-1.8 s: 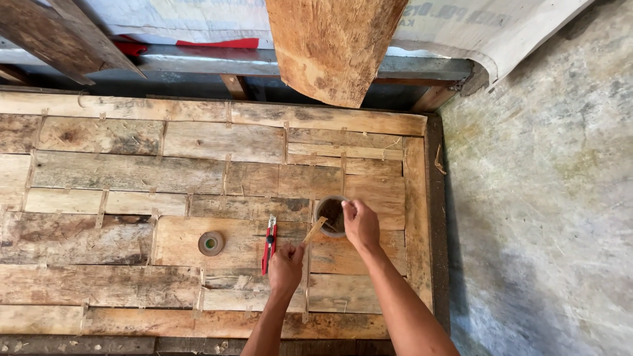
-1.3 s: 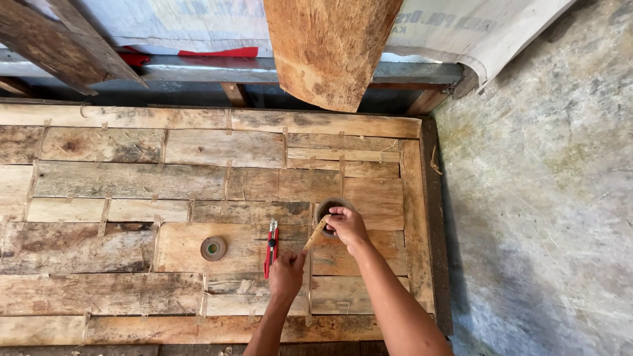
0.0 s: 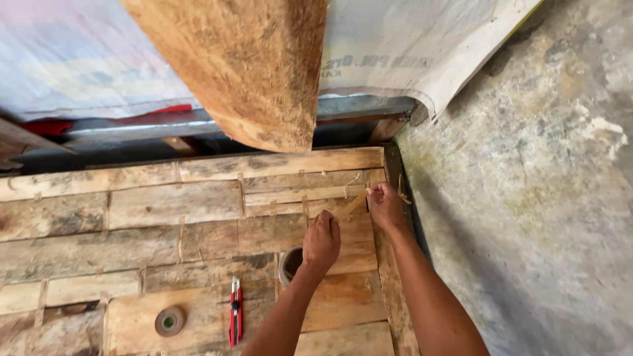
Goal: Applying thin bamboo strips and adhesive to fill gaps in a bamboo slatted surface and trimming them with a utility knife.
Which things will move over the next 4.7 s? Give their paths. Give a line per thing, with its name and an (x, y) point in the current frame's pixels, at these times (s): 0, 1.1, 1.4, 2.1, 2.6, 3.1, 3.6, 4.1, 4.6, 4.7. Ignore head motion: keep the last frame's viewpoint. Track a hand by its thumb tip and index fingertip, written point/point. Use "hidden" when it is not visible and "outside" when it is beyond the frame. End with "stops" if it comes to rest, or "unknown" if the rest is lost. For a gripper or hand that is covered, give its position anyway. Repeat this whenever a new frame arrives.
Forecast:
thin tan strip: (354, 204) (368, 163) (367, 167) (370, 170) (372, 164) (371, 161) (370, 165) (368, 171) (353, 170) (352, 170)
left hand: (335, 218)/(331, 220) (344, 175)/(339, 171) (352, 186)/(347, 190) (372, 188)/(366, 179) (374, 195)/(367, 186) (367, 187)/(368, 188) (360, 186)/(359, 188) stops
right hand: (369, 190)/(372, 191) (375, 159)/(374, 156) (376, 159)/(376, 156) (377, 158)/(377, 156) (375, 155)/(377, 153) (377, 155)/(375, 147) (368, 184)/(383, 146) (363, 194)/(383, 153) (367, 182)/(379, 148) (369, 181)/(377, 147)

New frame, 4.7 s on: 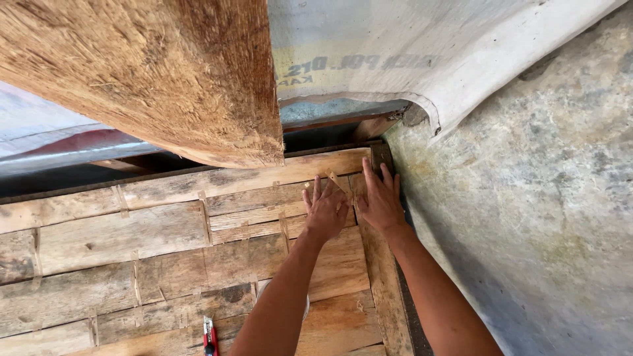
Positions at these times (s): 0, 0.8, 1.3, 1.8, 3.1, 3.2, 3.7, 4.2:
red utility knife: (210, 340) (210, 340) (210, 340) (210, 340) (373, 235) (375, 233) (370, 224) (343, 243)
thin tan strip: (338, 184) (335, 184) (314, 194) (189, 279) (329, 215) (335, 214) (330, 209) (315, 204)
left hand: (346, 205)/(345, 201) (343, 205)/(343, 203) (320, 205)/(317, 205) (196, 292)/(199, 293) (341, 234)/(334, 223) (347, 231)/(344, 221) (347, 227)/(343, 217) (327, 220)/(327, 219)
right hand: (359, 197)/(368, 157) (362, 199)/(362, 181) (325, 240)/(328, 232) (215, 334)/(214, 321) (371, 252)/(379, 235) (378, 250)/(383, 227) (375, 243)/(373, 217) (348, 255)/(352, 237)

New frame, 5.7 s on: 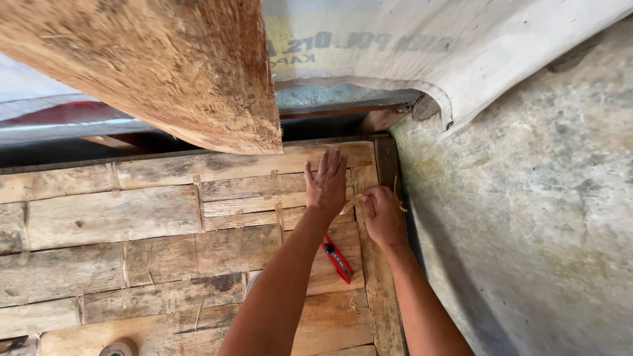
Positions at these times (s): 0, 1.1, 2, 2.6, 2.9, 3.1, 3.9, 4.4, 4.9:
thin tan strip: (353, 202) (359, 174) (357, 172) (358, 173) (357, 174) (356, 175) (357, 177) stops
left hand: (342, 180)/(342, 154) (350, 186)/(346, 190) stops
right hand: (367, 198)/(368, 195) (368, 161)/(371, 161) (367, 161)/(370, 160) (367, 162)/(369, 160) (366, 162)/(369, 160) (367, 160)/(376, 152) (376, 185)/(365, 157) (371, 191)/(360, 162) (377, 176)/(369, 158)

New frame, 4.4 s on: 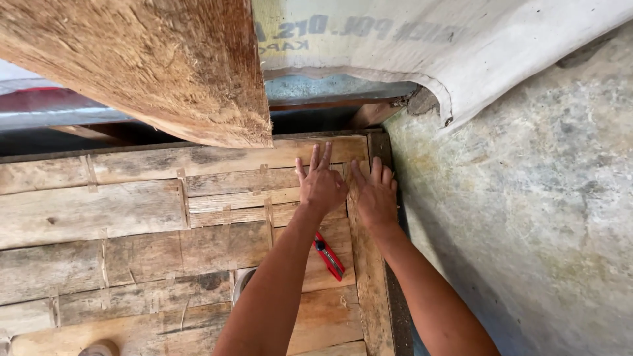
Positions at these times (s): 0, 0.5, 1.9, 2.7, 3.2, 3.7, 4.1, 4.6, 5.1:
thin tan strip: (349, 178) (353, 179) (350, 178) (349, 182) (347, 183) (330, 185) (300, 213) (273, 283) (253, 324)
left hand: (342, 186)/(338, 191) (341, 188)/(337, 193) (350, 201)/(347, 201) (347, 201)/(345, 199) (348, 198)/(346, 195) (336, 195)/(331, 193) (296, 227)/(292, 230) (266, 299)/(262, 299) (230, 333)/(234, 319)
right hand: (364, 190)/(354, 160) (371, 175)/(362, 156) (348, 171)/(365, 161) (361, 188)/(355, 162) (356, 194)/(360, 159) (361, 190)/(356, 163) (358, 194)/(360, 168) (285, 275)/(282, 277) (269, 310)/(271, 312)

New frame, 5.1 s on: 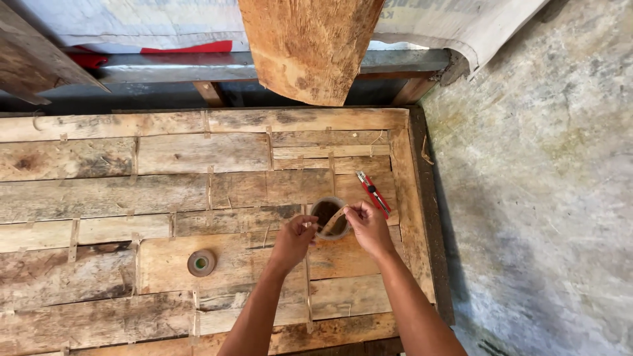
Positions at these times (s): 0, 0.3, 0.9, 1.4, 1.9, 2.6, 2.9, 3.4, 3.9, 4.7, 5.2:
thin tan strip: (332, 222) (331, 224) (341, 223) (342, 210) (331, 223) (315, 227) (311, 230) (313, 229) (314, 227) (391, 140) (400, 123)
left hand: (316, 226)/(316, 221) (322, 234)/(328, 208) (333, 228)/(328, 238) (330, 219)/(321, 225) (326, 227)/(319, 231) (299, 237)/(293, 243) (298, 240)/(292, 245) (296, 239)/(291, 244) (295, 235)/(292, 238) (382, 127)/(377, 127) (387, 112)/(384, 105)
right hand: (346, 209)/(346, 213) (342, 225)/(341, 226) (349, 214)/(351, 218) (334, 214)/(354, 197) (336, 211)/(357, 201) (331, 216)/(332, 215) (324, 218)/(328, 223) (321, 218)/(327, 226) (325, 220)/(327, 222) (404, 145)/(405, 147) (408, 128)/(409, 132)

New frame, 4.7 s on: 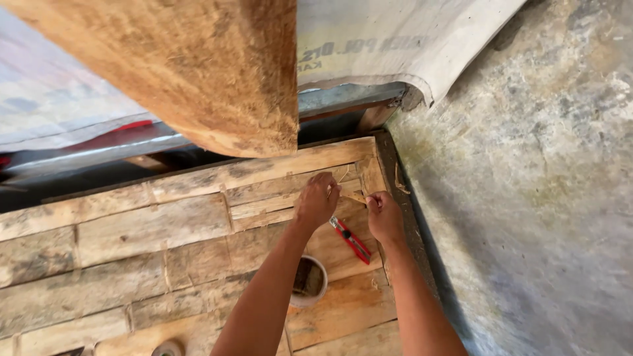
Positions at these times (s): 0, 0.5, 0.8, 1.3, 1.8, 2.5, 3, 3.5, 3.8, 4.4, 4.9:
thin tan strip: (352, 196) (361, 169) (358, 161) (357, 158) (357, 157) (358, 158) (357, 157) stops
left hand: (338, 186)/(333, 186) (346, 161)/(342, 153) (345, 154)/(342, 156) (343, 150)/(341, 149) (343, 148)/(339, 148) (343, 149)/(340, 147) (343, 148)/(340, 148) (342, 145)/(338, 146) (345, 147)/(341, 148) (346, 159)/(347, 158) (350, 164)/(349, 161)
right hand: (367, 198)/(369, 198) (370, 175)/(373, 177) (371, 166)/(374, 166) (369, 161)/(372, 161) (368, 161)/(371, 162) (373, 182)/(369, 157) (369, 183)/(365, 158) (366, 180)/(361, 154) (367, 186)/(360, 154) (361, 184)/(359, 155) (359, 182)/(358, 155)

